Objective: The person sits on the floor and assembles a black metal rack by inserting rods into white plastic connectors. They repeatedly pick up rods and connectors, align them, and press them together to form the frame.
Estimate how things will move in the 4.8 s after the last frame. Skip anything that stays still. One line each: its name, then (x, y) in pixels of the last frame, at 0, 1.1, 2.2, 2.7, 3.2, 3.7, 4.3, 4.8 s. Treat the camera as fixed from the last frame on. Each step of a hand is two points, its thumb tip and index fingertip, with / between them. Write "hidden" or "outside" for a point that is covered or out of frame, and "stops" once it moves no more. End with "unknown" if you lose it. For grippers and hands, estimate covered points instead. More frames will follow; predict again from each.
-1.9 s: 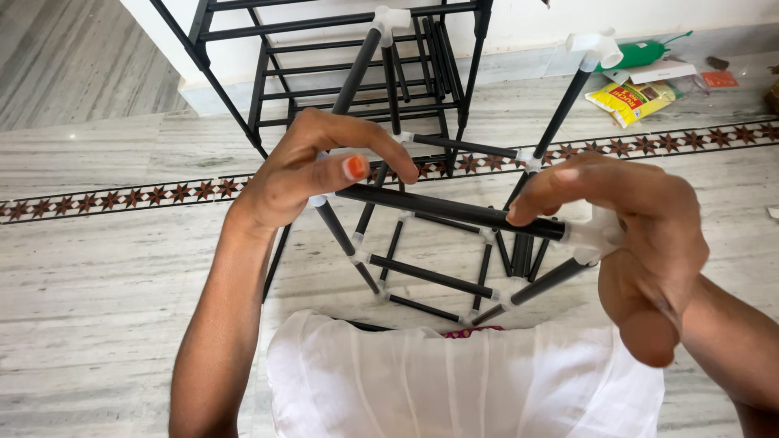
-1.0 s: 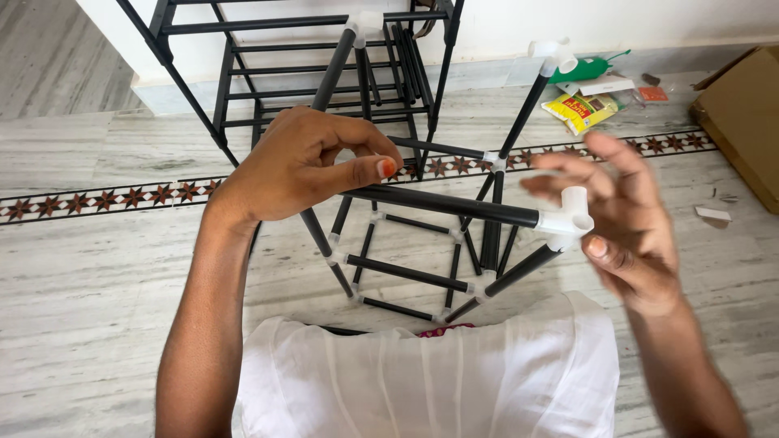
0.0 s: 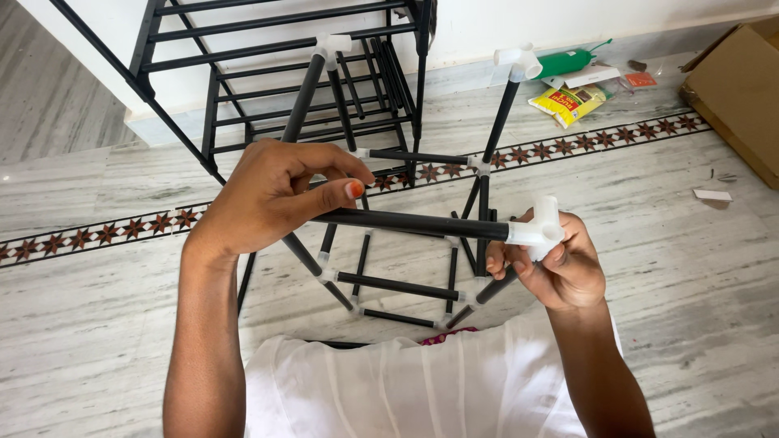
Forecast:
black rod frame with white connectors: (404, 221) (379, 219) (371, 220) (402, 186) (418, 196) (369, 213) (329, 232) (320, 229)
short black rod: hidden hidden hidden (463, 245) (463, 245) (476, 241) (400, 282) (278, 231)
left hand: (360, 192)/(366, 184) (539, 236)/(505, 243) (236, 112)/(264, 30) (355, 210)/(286, 164) (366, 264)/(347, 239) (309, 283)/(312, 274) (198, 221)/(260, 183) (241, 180)/(284, 203)
right hand: (562, 252)/(521, 235) (480, 286)/(478, 304) (532, 281)/(586, 101) (527, 251)/(529, 220) (471, 272)/(466, 262) (461, 264)/(470, 252) (489, 235)/(490, 209) (405, 186)/(373, 172)

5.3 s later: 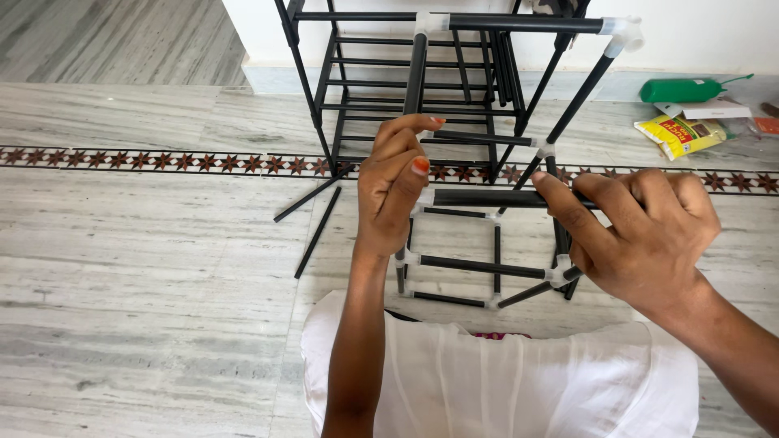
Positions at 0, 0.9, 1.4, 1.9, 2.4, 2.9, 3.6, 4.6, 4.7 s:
black rod frame with white connectors: (481, 201) (477, 203) (497, 195) (506, 188) (517, 183) (508, 180) (549, 181) (540, 185) (538, 188)
short black rod: (526, 198) (511, 200) (575, 188) (641, 182) (659, 171) (618, 156) (670, 164) (619, 163) (582, 165)
left hand: (425, 159)/(424, 195) (446, 145)/(436, 180) (431, 132)/(442, 162) (644, 219)/(645, 169) (635, 190)/(635, 164) (619, 176)/(606, 158) (555, 141)/(526, 103) (481, 128)/(503, 110) (459, 111)/(461, 78)
right hand: (578, 188)/(542, 176) (576, 221)/(551, 190) (685, 138)/(633, 128) (672, 175)/(642, 162) (673, 176)/(645, 160) (635, 164)/(642, 149) (746, 162)/(678, 184) (718, 158)/(605, 148) (714, 153)/(616, 106)

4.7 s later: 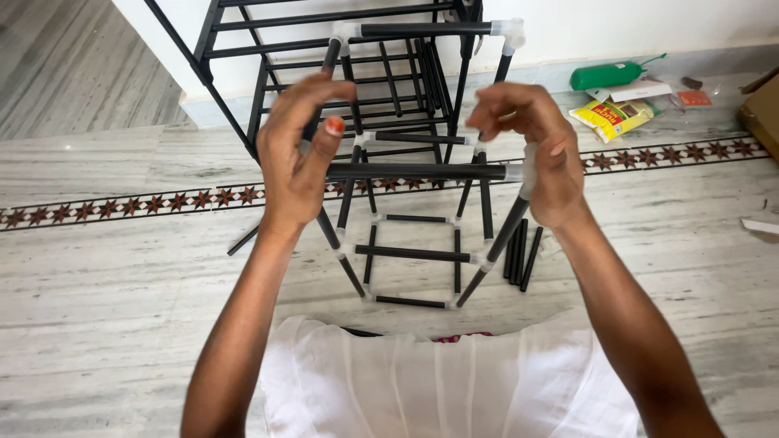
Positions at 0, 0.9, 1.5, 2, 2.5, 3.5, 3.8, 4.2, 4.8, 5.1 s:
black rod frame with white connectors: (420, 192) (391, 201) (410, 214) (408, 211) (410, 223) (388, 224) (385, 224) (386, 223) (384, 230) (379, 233)
short black rod: (416, 172) (262, 154) (302, 147) (309, 132) (323, 126) (305, 125) (302, 122) (309, 121) (314, 124) (308, 125)
short black rod: (531, 259) (531, 259) (529, 256) (548, 217) (337, 315) (172, 304) (207, 283) (217, 291) (189, 307) (30, 375)
left hand: (335, 128)/(346, 94) (385, 293)/(378, 278) (369, 280)/(365, 268) (371, 282)/(359, 261) (351, 286)/(287, 217) (345, 195)/(344, 210) (345, 197)/(344, 210) (343, 200)/(347, 210) (338, 195)/(346, 189) (351, 205)/(340, 212)
right hand: (555, 142)/(491, 104) (541, 248)/(540, 247) (532, 259)/(542, 263) (554, 230)/(565, 232) (552, 221)/(552, 198) (481, 199)/(451, 189) (488, 200)/(446, 187) (468, 231)/(440, 212) (451, 243)/(437, 217) (464, 226)/(414, 201)

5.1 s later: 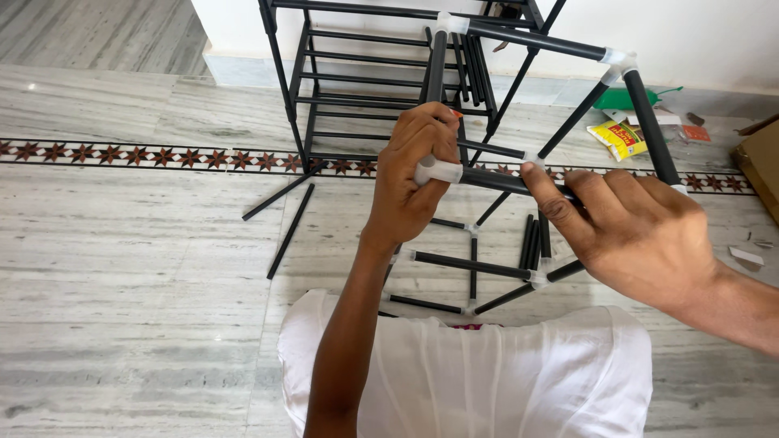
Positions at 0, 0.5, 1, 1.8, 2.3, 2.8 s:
black rod frame with white connectors: (484, 195) (485, 193) (493, 197) (529, 191) (527, 179) (509, 177)
short black rod: (436, 77) (435, 76) (436, 75) (463, 70) (461, 60) (434, 69)
short black rod: (542, 190) (536, 193) (560, 195) (531, 182) (521, 170) (522, 169)
left hand: (456, 164)/(449, 168) (457, 174)/(450, 174) (457, 160)/(453, 167) (617, 212)/(623, 180) (612, 197)/(610, 176) (624, 183)/(598, 175)
right hand: (568, 198)/(530, 166) (567, 210)/(525, 176) (623, 180)/(586, 159) (684, 203)/(629, 139) (674, 199)/(630, 137) (663, 168)/(635, 130)

